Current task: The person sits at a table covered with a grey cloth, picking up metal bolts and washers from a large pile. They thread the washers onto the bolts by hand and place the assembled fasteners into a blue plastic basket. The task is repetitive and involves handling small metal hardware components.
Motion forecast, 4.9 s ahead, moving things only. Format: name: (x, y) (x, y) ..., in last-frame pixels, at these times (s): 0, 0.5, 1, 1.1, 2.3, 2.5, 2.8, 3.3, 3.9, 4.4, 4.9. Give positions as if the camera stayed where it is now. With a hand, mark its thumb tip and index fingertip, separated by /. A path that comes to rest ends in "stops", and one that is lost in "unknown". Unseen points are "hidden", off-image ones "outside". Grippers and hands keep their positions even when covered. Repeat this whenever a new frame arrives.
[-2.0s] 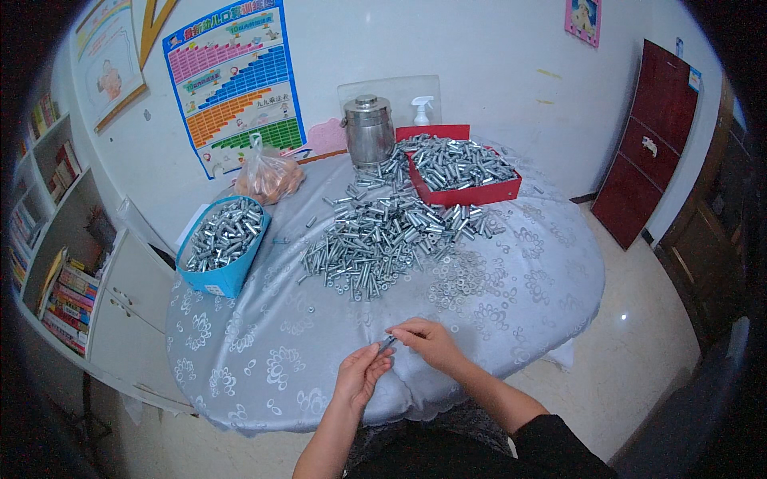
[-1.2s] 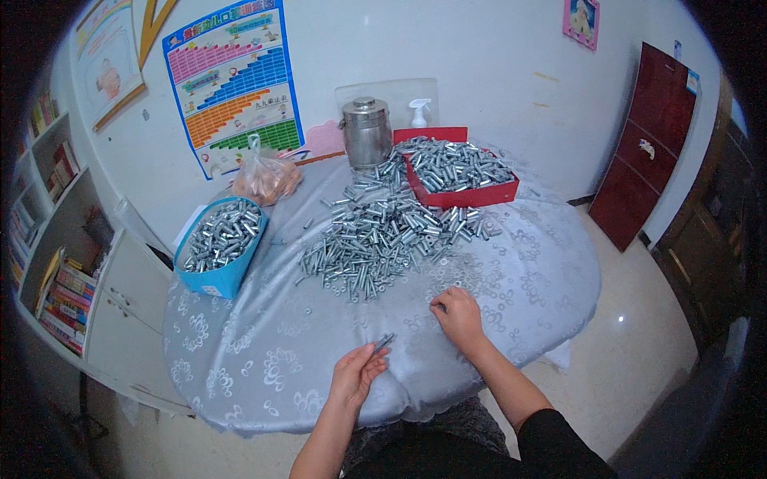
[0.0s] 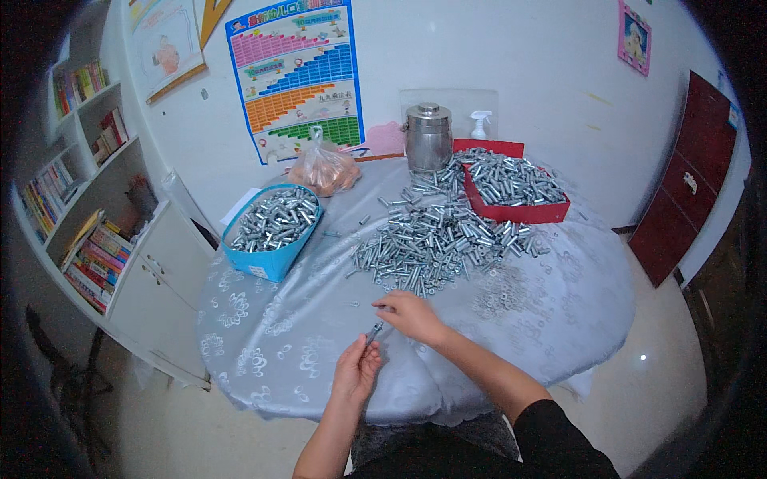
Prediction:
silver bolt with sleeve: (373, 333) (360, 334) (382, 336) (384, 339) (374, 322) (324, 298) (252, 221) hidden hidden hidden hidden
silver threaded bolt: hidden hidden hidden hidden hidden hidden hidden hidden (346, 270) (376, 312) (396, 322)
small hex nut: (356, 304) (376, 312) (392, 328) (394, 333) (383, 316) hidden hidden hidden hidden hidden hidden
left hand: (359, 337)/(369, 339) (346, 340)/(353, 343) (368, 337)/(375, 342) (371, 339)/(378, 344) (361, 325)/(367, 327) (315, 290)/(319, 293) (263, 226)/(261, 223) (366, 270)/(362, 267) (349, 273)/(346, 273) (370, 319)/(366, 320) (388, 327)/(387, 327)
right hand: (382, 313)/(379, 304) (379, 315)/(378, 309) (399, 333)/(394, 324) (403, 334)/(400, 328) (418, 318)/(410, 332) (435, 305)/(425, 318) (437, 299)/(426, 312) (440, 300)/(430, 310) (458, 279)/(457, 276) (442, 253)/(455, 244) (451, 279)/(446, 272)

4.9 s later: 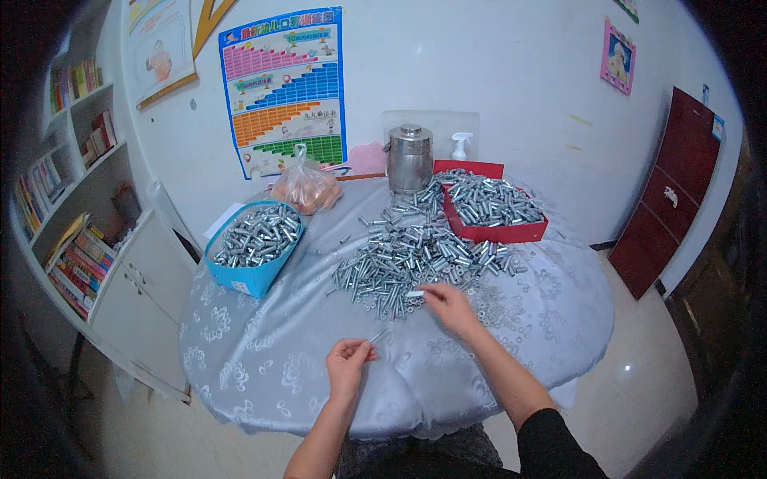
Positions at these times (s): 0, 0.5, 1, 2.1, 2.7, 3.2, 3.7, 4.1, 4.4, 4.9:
silver threaded bolt: (375, 339) (393, 345) (397, 348) (407, 350) (411, 353) (409, 351) (408, 351) (409, 351) (405, 350) (402, 346)
silver metal sleeve: (415, 293) (419, 332) (418, 339) (406, 351) (410, 353) (408, 351) (407, 351) (408, 352) (404, 350) (400, 347)
small metal washer: hidden hidden hidden (462, 331) (421, 347) hidden hidden hidden hidden hidden
small spring washer: hidden hidden hidden hidden hidden hidden (456, 336) (424, 344) (414, 343) hidden
left hand: (367, 343)/(366, 343) (379, 350)/(381, 349) (385, 353)/(387, 350) (396, 355)/(399, 352) (398, 356)/(403, 355) (396, 355)/(400, 354) (395, 355)/(399, 353) (395, 355)/(399, 354) (392, 353)/(398, 353) (388, 350)/(394, 350)
right hand: (429, 297)/(424, 291) (429, 335)/(424, 326) (429, 342)/(424, 333) (467, 335)/(469, 330) (428, 350)/(424, 344) (458, 340)/(458, 335) (458, 340)/(460, 335) (428, 342)/(427, 341) (420, 340)/(417, 341) (411, 314)/(415, 307)

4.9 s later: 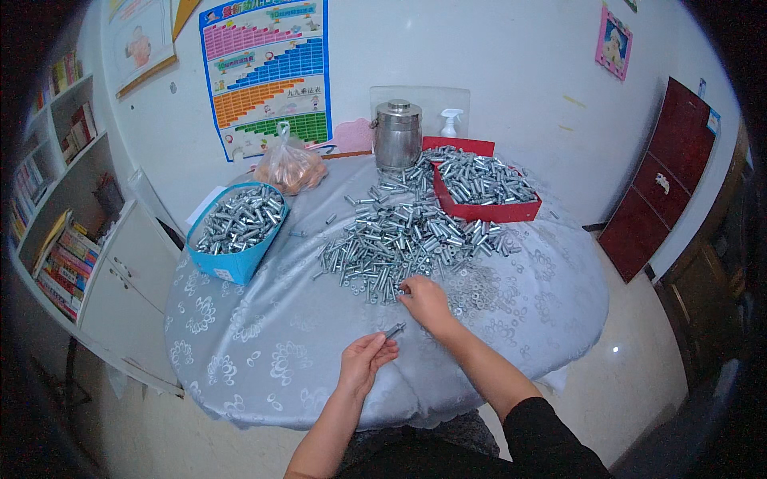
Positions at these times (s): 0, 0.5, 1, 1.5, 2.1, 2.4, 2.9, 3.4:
small hex nut: (399, 291) (406, 314) (405, 328) (406, 328) (404, 325) (396, 323) hidden hidden
left hand: (379, 337)/(386, 336) (378, 335)/(384, 336) (384, 338)/(388, 339) (381, 337)/(385, 337) (378, 335)/(382, 336) (372, 332)/(377, 333) (273, 261)/(275, 261) (300, 256)/(263, 221)
right hand: (402, 297)/(405, 290) (412, 319)/(406, 309) (411, 328)/(409, 322) (416, 320)/(412, 323) (417, 319)/(409, 326) (412, 311)/(404, 321) (425, 290)/(416, 306) (429, 283)/(412, 279)

